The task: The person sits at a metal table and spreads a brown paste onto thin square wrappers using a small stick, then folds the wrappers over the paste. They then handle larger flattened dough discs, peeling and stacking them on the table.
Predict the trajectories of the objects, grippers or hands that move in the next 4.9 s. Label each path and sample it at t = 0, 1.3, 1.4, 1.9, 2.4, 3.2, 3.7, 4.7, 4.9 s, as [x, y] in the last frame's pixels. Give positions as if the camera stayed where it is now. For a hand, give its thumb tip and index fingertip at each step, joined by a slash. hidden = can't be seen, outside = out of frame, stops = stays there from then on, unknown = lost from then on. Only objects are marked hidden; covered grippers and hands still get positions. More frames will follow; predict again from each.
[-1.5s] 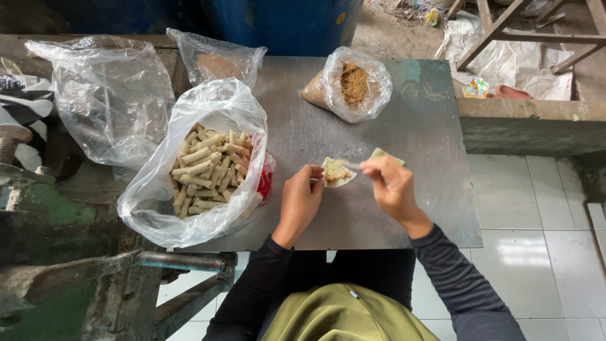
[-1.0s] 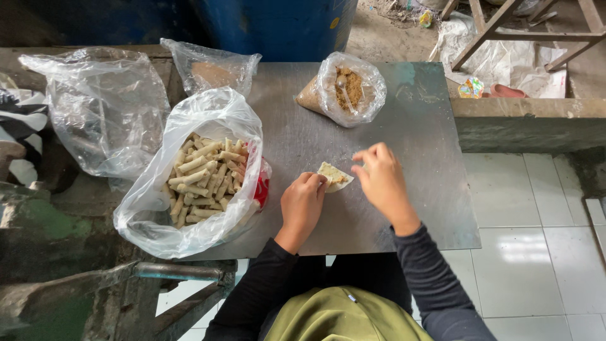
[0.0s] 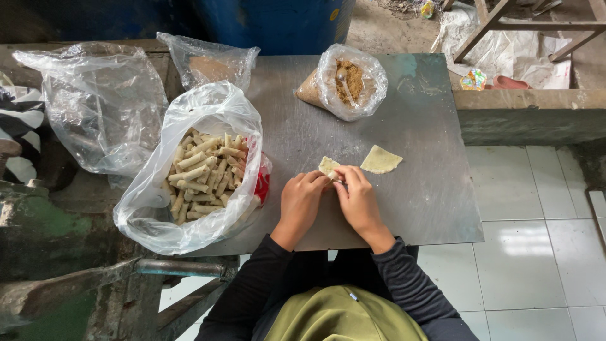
small clear plastic spoon: [345, 86] [345, 86] [345, 86] [345, 86] [345, 86] [348, 90] [341, 65] [350, 137] [343, 165]
small square dough wrapper: [329, 169] [328, 165] [329, 164] [328, 163] [330, 156] hidden hidden hidden hidden
small square dough wrapper: [381, 161] [381, 161] [381, 161] [381, 161] [371, 161] [331, 168] [333, 165] [327, 170] [328, 171]
left hand: [324, 187]/[327, 181] [326, 170]/[320, 168] [325, 170]/[324, 168] [322, 159]/[312, 154] [329, 158]/[321, 151] [315, 171]/[305, 166] [321, 170]/[314, 163] [313, 174]/[307, 167] [313, 174]/[306, 165]
right hand: [337, 182]/[337, 168] [333, 168]/[339, 164] [334, 167]/[339, 162] [333, 155]/[340, 148] [358, 164]/[368, 155] [360, 100]/[357, 90] [346, 63]/[346, 60] [385, 128]/[376, 129] [366, 159]/[356, 159]

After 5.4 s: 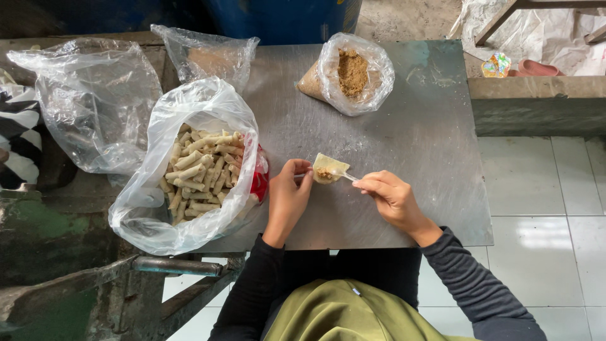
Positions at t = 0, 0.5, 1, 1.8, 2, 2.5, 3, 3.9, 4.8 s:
small clear plastic spoon: [345, 175] [366, 73] [344, 81] [344, 81] [344, 81] [344, 81] [344, 81] [344, 81] hidden
small square dough wrapper: [329, 169] [330, 171] [328, 168] [323, 164] [320, 161] [322, 162] [322, 163] [311, 153] hidden
left hand: [311, 172]/[307, 164] [314, 175]/[315, 168] [321, 178]/[320, 174] [320, 176]/[319, 174] [318, 172]/[316, 168] [323, 175]/[319, 175] [319, 171]/[319, 170] [301, 148]/[301, 141] [203, 239]/[203, 217]
right hand: [370, 189]/[357, 183] [377, 85]/[373, 68] [344, 168]/[348, 163] [333, 179]/[325, 171] [329, 170]/[326, 168] [332, 173]/[334, 169] [330, 174]/[332, 165] [317, 157]/[318, 148] [2, 122]/outside

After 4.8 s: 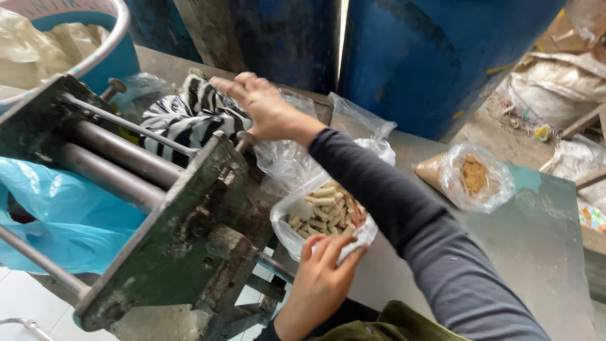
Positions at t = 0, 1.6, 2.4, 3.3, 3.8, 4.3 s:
black and white striped plastic bag: [194, 118] [414, 99] [412, 181] [437, 202] [449, 216] [450, 231]
left hand: [350, 266]/[362, 247] [347, 233]/[348, 222] [428, 250]/[411, 222] [425, 229]/[402, 185] [412, 253]/[417, 222] [373, 262]/[390, 246]
right hand: [245, 128]/[207, 75] [501, 40]/[531, 8] [428, 239]/[434, 231] [482, 250]/[477, 241] outside/[535, 339] [432, 252]/[437, 246]

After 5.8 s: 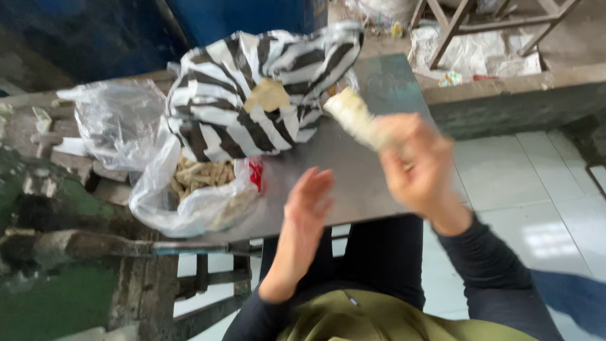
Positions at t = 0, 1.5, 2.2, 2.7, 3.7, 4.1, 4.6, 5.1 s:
stack of round dough discs: [358, 118] [337, 183] [348, 194] [343, 195] [340, 204] [338, 200] [340, 201] [328, 196]
left hand: [288, 205]/[314, 169] [322, 202]/[336, 180] [347, 217]/[349, 188] [348, 218]/[343, 194] [333, 211]/[337, 197] [328, 212]/[337, 198] [314, 199]/[332, 188] [313, 191]/[317, 178]
right hand: [387, 145]/[383, 124] [342, 195]/[339, 191] [362, 196]/[360, 195] [363, 194]/[357, 189] [356, 182]/[347, 181] [348, 193]/[348, 189] [362, 185]/[355, 183] [342, 172]/[343, 164]

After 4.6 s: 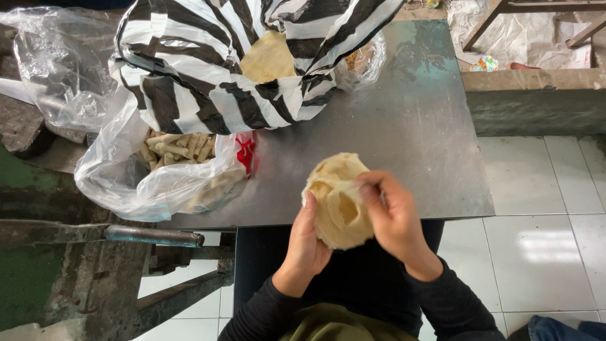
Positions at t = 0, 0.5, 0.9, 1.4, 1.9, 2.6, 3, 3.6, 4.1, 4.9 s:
stack of round dough discs: [339, 202] [325, 191] [284, 166] stops
thin round dough sheet: hidden [352, 157] [417, 147] [346, 188] [349, 175] [353, 213] [356, 205] [346, 205] [361, 204] [401, 118]
thin round dough sheet with a tear: hidden hidden hidden hidden hidden hidden hidden hidden [333, 205] [290, 189]
left hand: [307, 194]/[332, 180] [307, 183]/[315, 166] [299, 172]/[259, 142] [300, 184]/[350, 175] [340, 205]/[352, 188] [347, 213]/[343, 188] [352, 215]/[341, 204] [321, 198]/[334, 194] [336, 201]/[340, 200] [279, 189]/[286, 183]
right hand: [369, 184]/[361, 181] [347, 163]/[349, 153] [441, 119]/[426, 109] [350, 215]/[353, 187] [359, 218]/[357, 197] [360, 203]/[353, 199] [365, 209]/[356, 201] [374, 197]/[364, 195] [363, 194]/[354, 191] [401, 137]/[397, 129]

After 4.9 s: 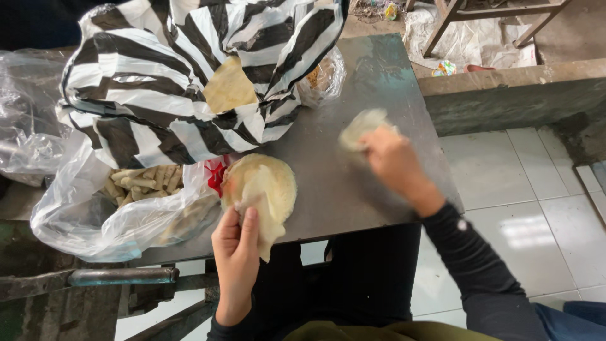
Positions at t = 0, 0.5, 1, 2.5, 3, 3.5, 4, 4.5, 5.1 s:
thin round dough sheet with a tear: [263, 210] [366, 186] [371, 158] [369, 168] [368, 168] [371, 165] stops
left hand: [252, 212]/[259, 205] [358, 165]/[348, 169] [355, 134]/[345, 141] [372, 146]/[373, 145] [375, 144]/[376, 144] [372, 152]/[379, 147] [367, 158]/[368, 160] [371, 156]/[370, 158] [366, 161]/[365, 163]
right hand: [367, 148]/[361, 141] [381, 161]/[370, 147] [389, 131]/[388, 134] [386, 136]/[389, 134] stops

